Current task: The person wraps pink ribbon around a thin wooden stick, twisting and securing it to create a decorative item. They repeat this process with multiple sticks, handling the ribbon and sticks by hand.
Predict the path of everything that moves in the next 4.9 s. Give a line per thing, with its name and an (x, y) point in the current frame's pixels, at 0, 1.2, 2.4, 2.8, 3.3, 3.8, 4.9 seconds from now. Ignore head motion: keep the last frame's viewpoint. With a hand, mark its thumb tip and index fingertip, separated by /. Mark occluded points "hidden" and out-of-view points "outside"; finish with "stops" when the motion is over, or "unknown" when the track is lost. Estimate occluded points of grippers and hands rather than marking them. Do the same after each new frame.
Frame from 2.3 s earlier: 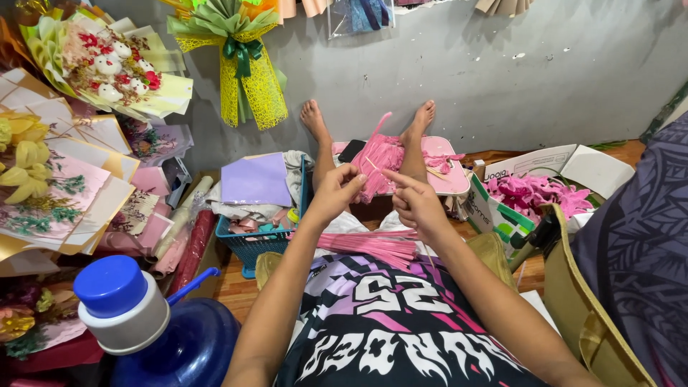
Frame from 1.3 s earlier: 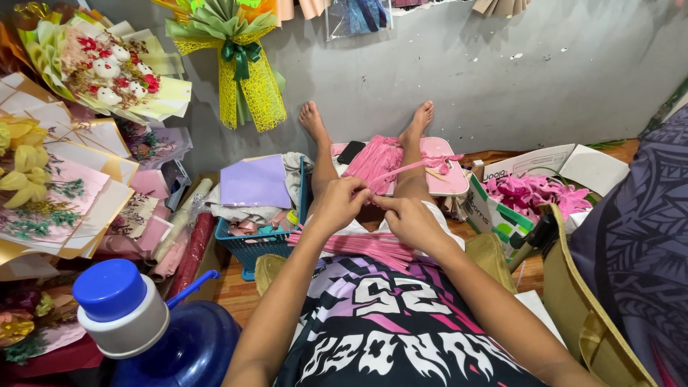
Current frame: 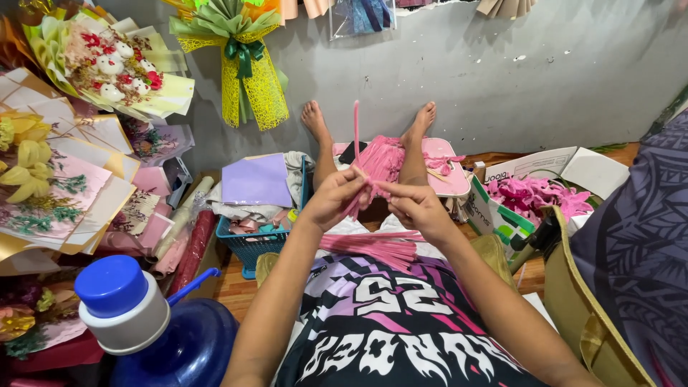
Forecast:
thin wooden stick: (391, 199) (399, 197) (387, 196) (388, 188) (392, 185) (419, 174) (421, 166)
pink ribbon strip: (362, 175) (381, 176) (351, 169) (344, 161) (353, 153) (404, 149) (410, 175)
left hand: (365, 178)/(370, 182) (364, 176)/(366, 172) (355, 161)/(357, 161) (358, 159)/(364, 169) (370, 156)/(372, 163) (419, 167)/(421, 170) (424, 166)/(421, 174)
right hand: (393, 200)/(377, 179) (394, 197)/(386, 186) (380, 197)/(380, 195) (387, 191)/(385, 191) (397, 188)/(391, 190) (422, 173)/(416, 179) (424, 172)/(416, 178)

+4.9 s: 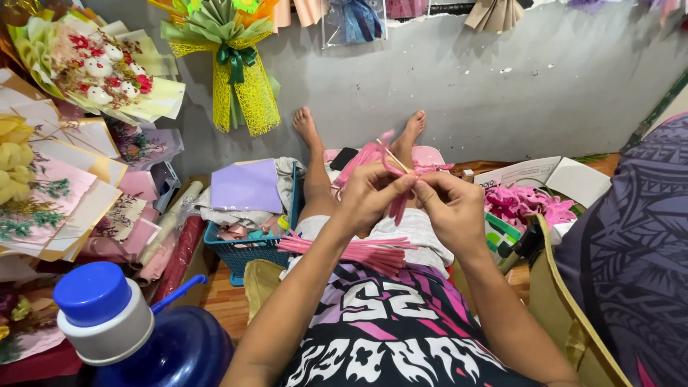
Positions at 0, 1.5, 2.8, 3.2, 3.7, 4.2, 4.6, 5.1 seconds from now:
thin wooden stick: (413, 174) (439, 209) (437, 206) (408, 213) (432, 197) (437, 209) (405, 218) (430, 203)
pink ribbon strip: (402, 183) (387, 195) (380, 203) (374, 214) (389, 201) (385, 205) (370, 219) (387, 204)
left hand: (416, 174)/(413, 182) (386, 195)/(391, 194) (381, 206)/(381, 208) (376, 193)/(379, 189) (381, 204)/(384, 201) (377, 204)/(374, 206) (369, 194)/(370, 197) (386, 194)/(388, 200)
right hand: (416, 180)/(408, 186) (390, 202)/(385, 193) (387, 199)/(385, 195) (375, 221)/(373, 221) (402, 185)/(401, 183) (388, 196)/(389, 194) (371, 226)/(366, 225) (396, 194)/(396, 185)

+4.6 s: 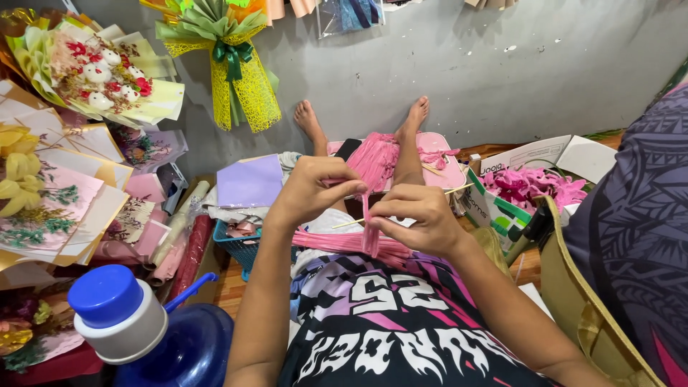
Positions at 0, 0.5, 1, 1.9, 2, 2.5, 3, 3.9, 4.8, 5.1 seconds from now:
thin wooden stick: (402, 206) (427, 190) (432, 193) (432, 189) (435, 186) (434, 201) (423, 197) (422, 210) (437, 188) (441, 197)
pink ribbon strip: (367, 210) (384, 194) (380, 197) (391, 191) (395, 189) (387, 217) (392, 209) (385, 232) (396, 194) (392, 201)
left hand: (365, 184)/(366, 187) (382, 184)/(385, 189) (381, 191)/(371, 199) (385, 185)/(383, 192) (386, 186)/(383, 191) (376, 194)/(370, 194) (374, 181)/(371, 188) (376, 200)/(364, 206) (377, 184)/(372, 194) (380, 197)/(374, 201)
right hand: (368, 217)/(363, 216) (392, 183)/(391, 174) (384, 187)/(382, 180) (403, 172)/(403, 166) (405, 167)/(406, 160) (382, 206)/(379, 201) (387, 197)/(385, 190) (378, 231)/(376, 228) (396, 171)/(395, 165) (390, 187)/(389, 182)

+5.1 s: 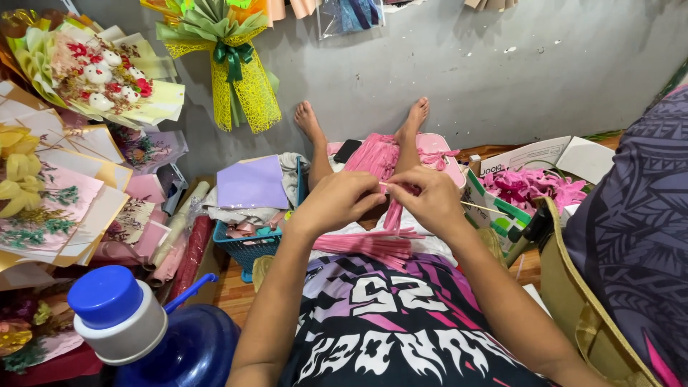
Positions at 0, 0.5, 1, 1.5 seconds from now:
thin wooden stick: (441, 198) (419, 210) (419, 199) (423, 199)
pink ribbon strip: (392, 201) (385, 228) (390, 217) (396, 219)
left hand: (379, 198)/(374, 201) (374, 193)/(368, 200) (367, 184)/(358, 197) (415, 233)/(417, 227)
right hand: (390, 188)/(388, 183) (377, 227)/(370, 224) (376, 202)/(372, 196) (382, 195)/(384, 194)

